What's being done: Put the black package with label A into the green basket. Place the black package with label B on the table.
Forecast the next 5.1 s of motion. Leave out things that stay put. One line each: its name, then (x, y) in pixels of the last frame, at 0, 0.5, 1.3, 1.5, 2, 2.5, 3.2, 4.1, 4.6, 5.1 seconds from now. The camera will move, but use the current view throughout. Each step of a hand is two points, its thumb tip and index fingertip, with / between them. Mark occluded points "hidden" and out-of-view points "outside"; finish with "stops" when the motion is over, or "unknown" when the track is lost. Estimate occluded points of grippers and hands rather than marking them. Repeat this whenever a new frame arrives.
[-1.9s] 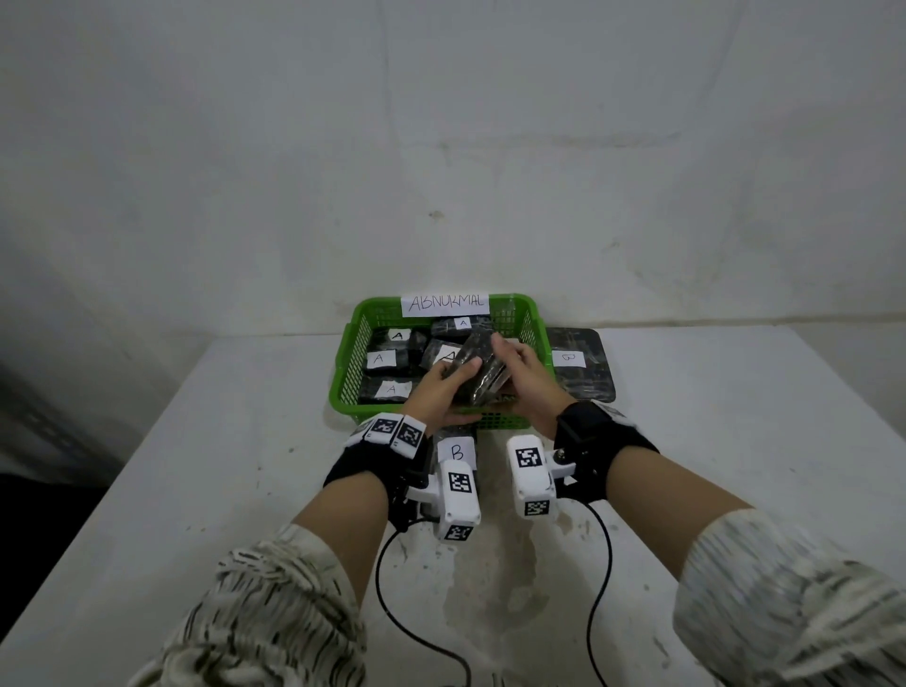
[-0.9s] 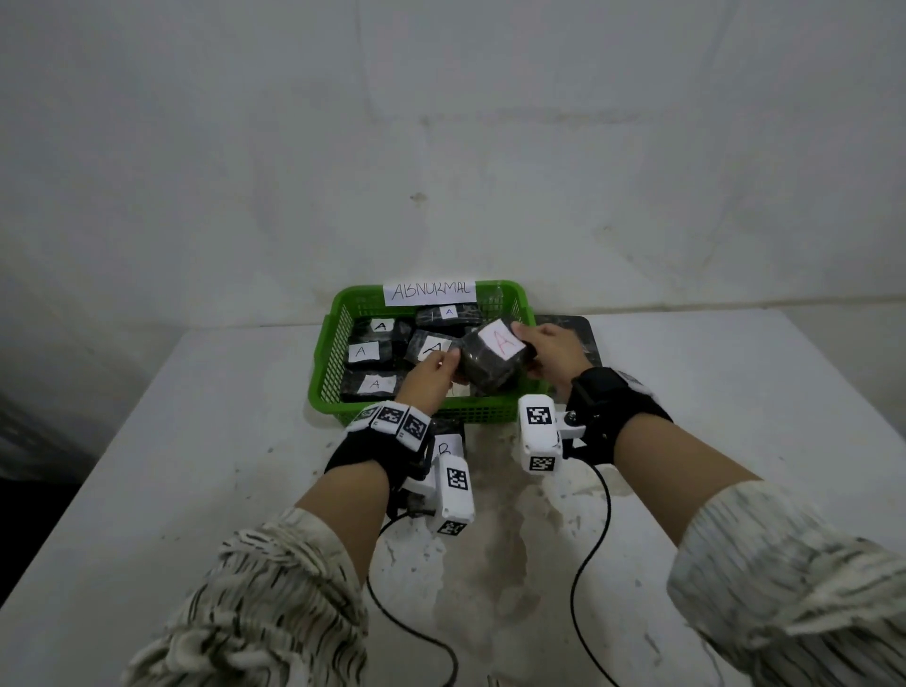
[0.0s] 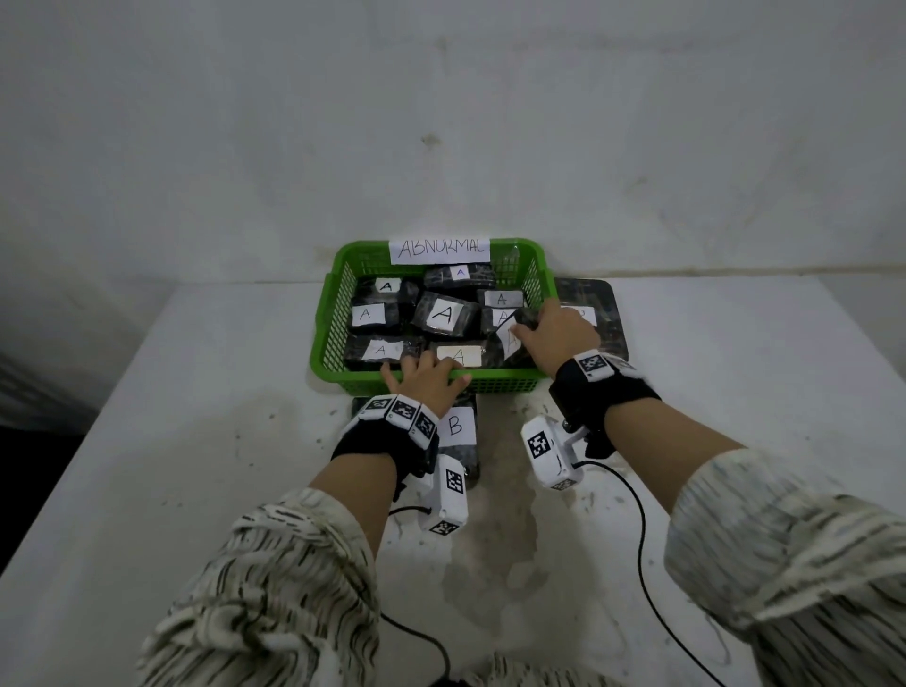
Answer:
large flat black package with B label: (590, 313) (590, 313) (590, 313) (590, 313) (590, 313) (590, 313) (584, 318) (552, 283) (498, 284) (506, 289)
left hand: (466, 372)/(451, 373) (466, 373)/(452, 373) (465, 374)/(446, 372) (464, 374)/(445, 371) (465, 374)/(445, 373) (464, 372)/(444, 370) (536, 386)/(520, 359) (513, 284)/(484, 269) (483, 321)/(468, 302) (485, 333)/(467, 305)
right hand: (517, 322)/(545, 318) (523, 333)/(541, 340) (536, 340)/(539, 334) (534, 344)/(537, 333) (542, 337)/(542, 341) (519, 347)/(535, 358) (577, 327)/(623, 339) (584, 301)/(584, 271) (522, 342)/(517, 304) (508, 349)/(530, 298)

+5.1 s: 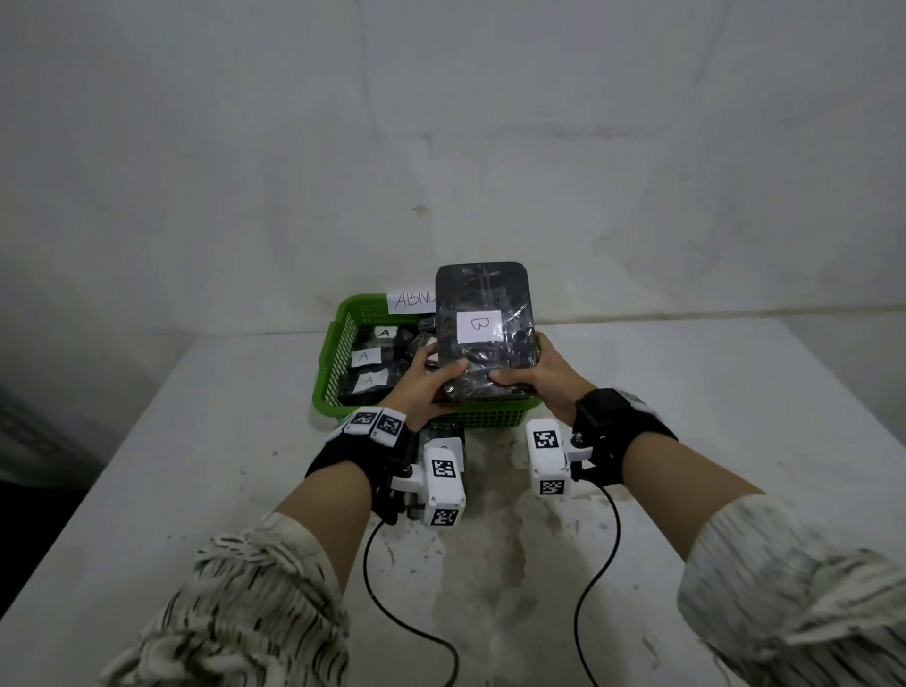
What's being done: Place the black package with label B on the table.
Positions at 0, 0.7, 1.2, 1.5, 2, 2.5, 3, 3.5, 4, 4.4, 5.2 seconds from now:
large flat black package with B label: (486, 329) (478, 340) (467, 348) (480, 356) (480, 356) (477, 382) (479, 387) (472, 393) (466, 369) (466, 368) (468, 349)
left hand: (467, 366)/(452, 343) (466, 369)/(438, 355) (466, 369)/(420, 357) (468, 361)/(432, 354) (465, 361)/(446, 350) (465, 362)/(440, 343) (457, 340)/(433, 339) (443, 336)/(419, 331) (463, 301)/(458, 319) (447, 319)/(442, 327) (462, 349)/(449, 328)
right hand: (489, 380)/(509, 337) (481, 367)/(501, 335) (489, 364)/(495, 339) (494, 350)/(489, 361) (481, 380)/(480, 353) (478, 364)/(473, 350) (486, 339)/(474, 352) (489, 332)/(484, 347) (488, 320)/(475, 311) (488, 322)/(498, 313) (480, 342)/(490, 326)

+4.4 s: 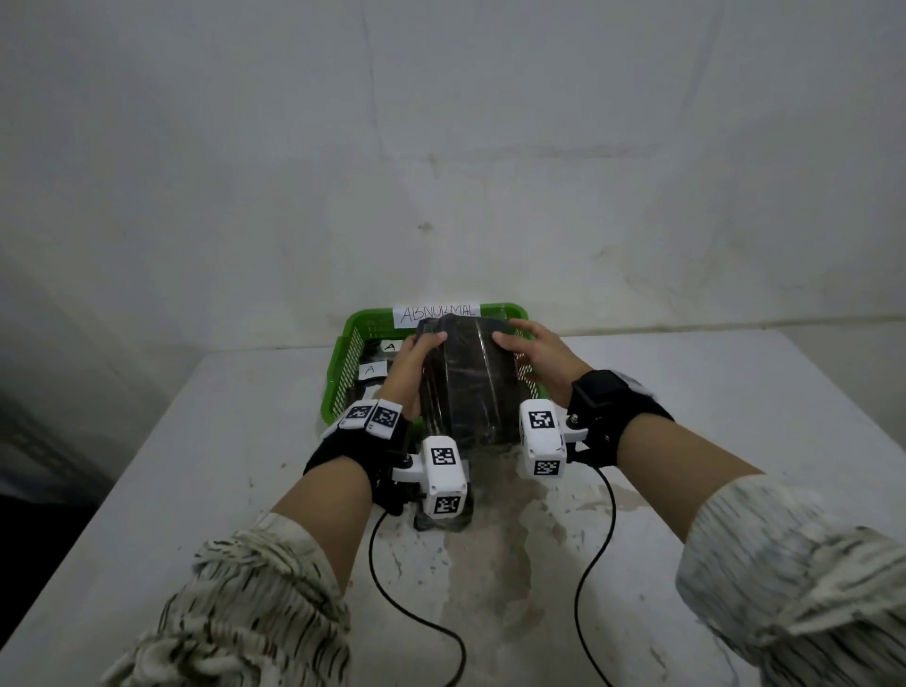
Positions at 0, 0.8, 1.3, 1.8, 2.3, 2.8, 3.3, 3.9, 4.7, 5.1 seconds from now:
large flat black package with B label: (470, 380) (472, 361) (471, 339) (475, 341) (467, 351) (468, 363) (466, 367) (473, 360) (482, 378) (483, 373)
left hand: (452, 332)/(446, 339) (466, 361)/(453, 340) (466, 368)/(445, 333) (477, 370)/(451, 321) (475, 356)/(438, 335) (472, 348)/(440, 340) (465, 336)/(441, 338) (436, 329)/(443, 325) (475, 340)/(465, 330) (479, 352)/(466, 329)
right hand: (491, 335)/(500, 326) (483, 354)/(493, 338) (486, 383)/(496, 343) (486, 357)/(499, 339) (476, 392)/(486, 352) (472, 372)/(481, 343) (470, 362)/(476, 345) (518, 329)/(512, 318) (474, 330)/(479, 336) (487, 360)/(485, 343)

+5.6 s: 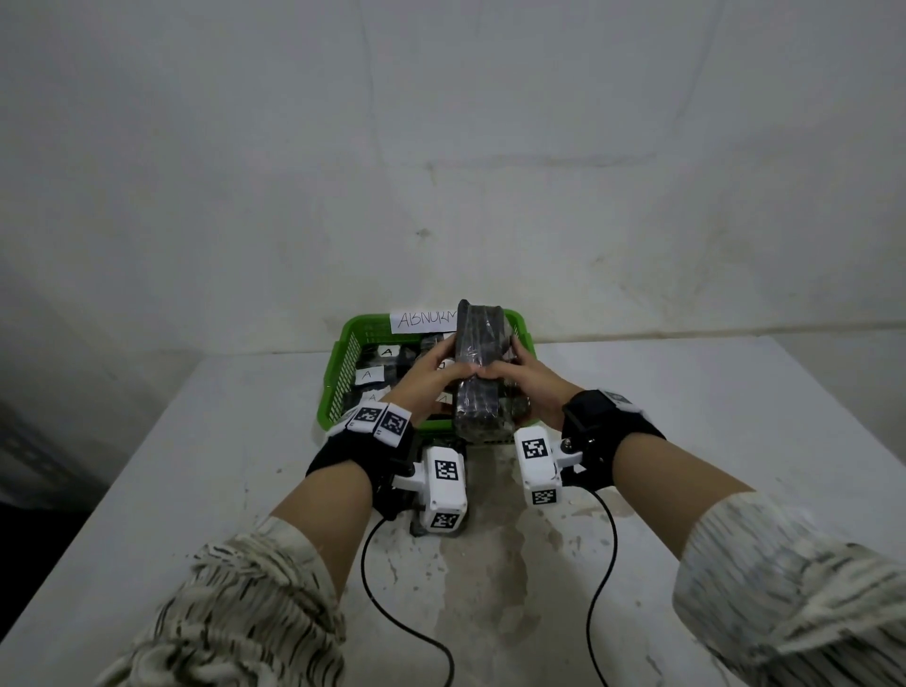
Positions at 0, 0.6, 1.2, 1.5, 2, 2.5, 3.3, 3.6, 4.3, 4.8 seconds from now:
large flat black package with B label: (481, 370) (477, 359) (477, 350) (465, 361) (481, 336) (469, 342) (470, 348) (472, 333) (400, 429) (481, 490)
left hand: (478, 368)/(472, 334) (469, 343)/(458, 319) (468, 334)/(457, 313) (457, 332)/(440, 322) (405, 300)/(430, 305) (456, 325)/(459, 322) (465, 351)/(450, 327) (443, 322)/(456, 320) (353, 418)/(332, 394) (409, 500)/(411, 464)
right hand: (475, 373)/(504, 336) (468, 342)/(478, 332) (479, 332)/(472, 347) (466, 370)/(486, 333) (476, 383)/(473, 357) (488, 315)/(481, 343) (474, 369)/(483, 350) (463, 359)/(475, 334) (447, 444)/(450, 450) (535, 488)/(532, 491)

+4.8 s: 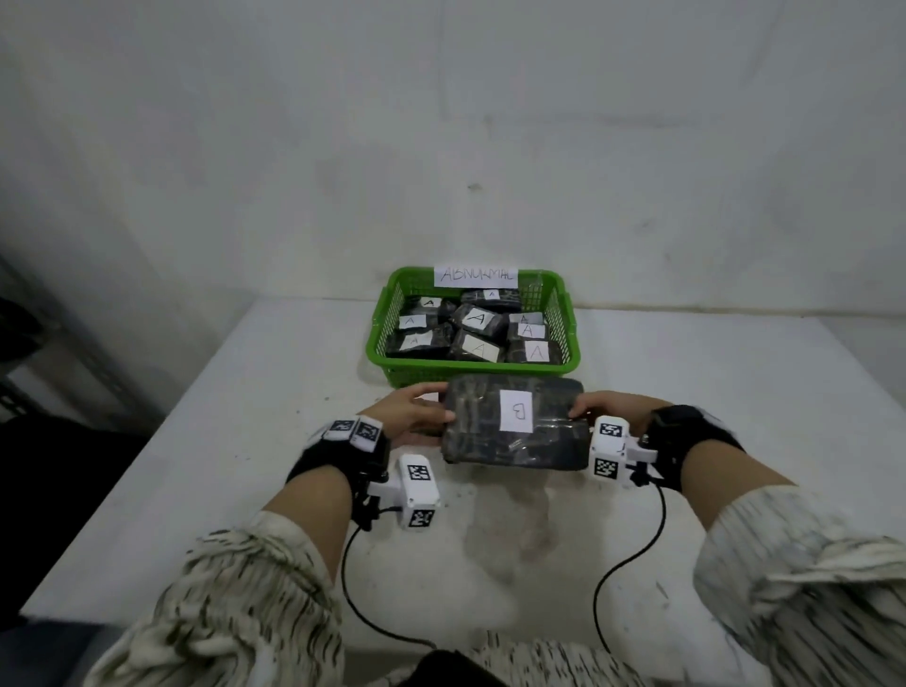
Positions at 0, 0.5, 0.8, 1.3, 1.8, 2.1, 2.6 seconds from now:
large flat black package with B label: (515, 421) (569, 419) (571, 435) (557, 409) (577, 416) (558, 419) (542, 415)
left hand: (449, 422)/(452, 393) (514, 435)/(507, 402) (519, 413)/(508, 390) (540, 392)/(518, 362) (524, 410)/(511, 401) (512, 437)/(497, 408) (492, 422)/(486, 388)
right hand: (566, 422)/(562, 427) (627, 412)/(624, 417) (597, 394)/(597, 405) (579, 387)/(581, 373) (609, 411)/(624, 434) (592, 411)/(606, 419) (588, 436)/(602, 415)

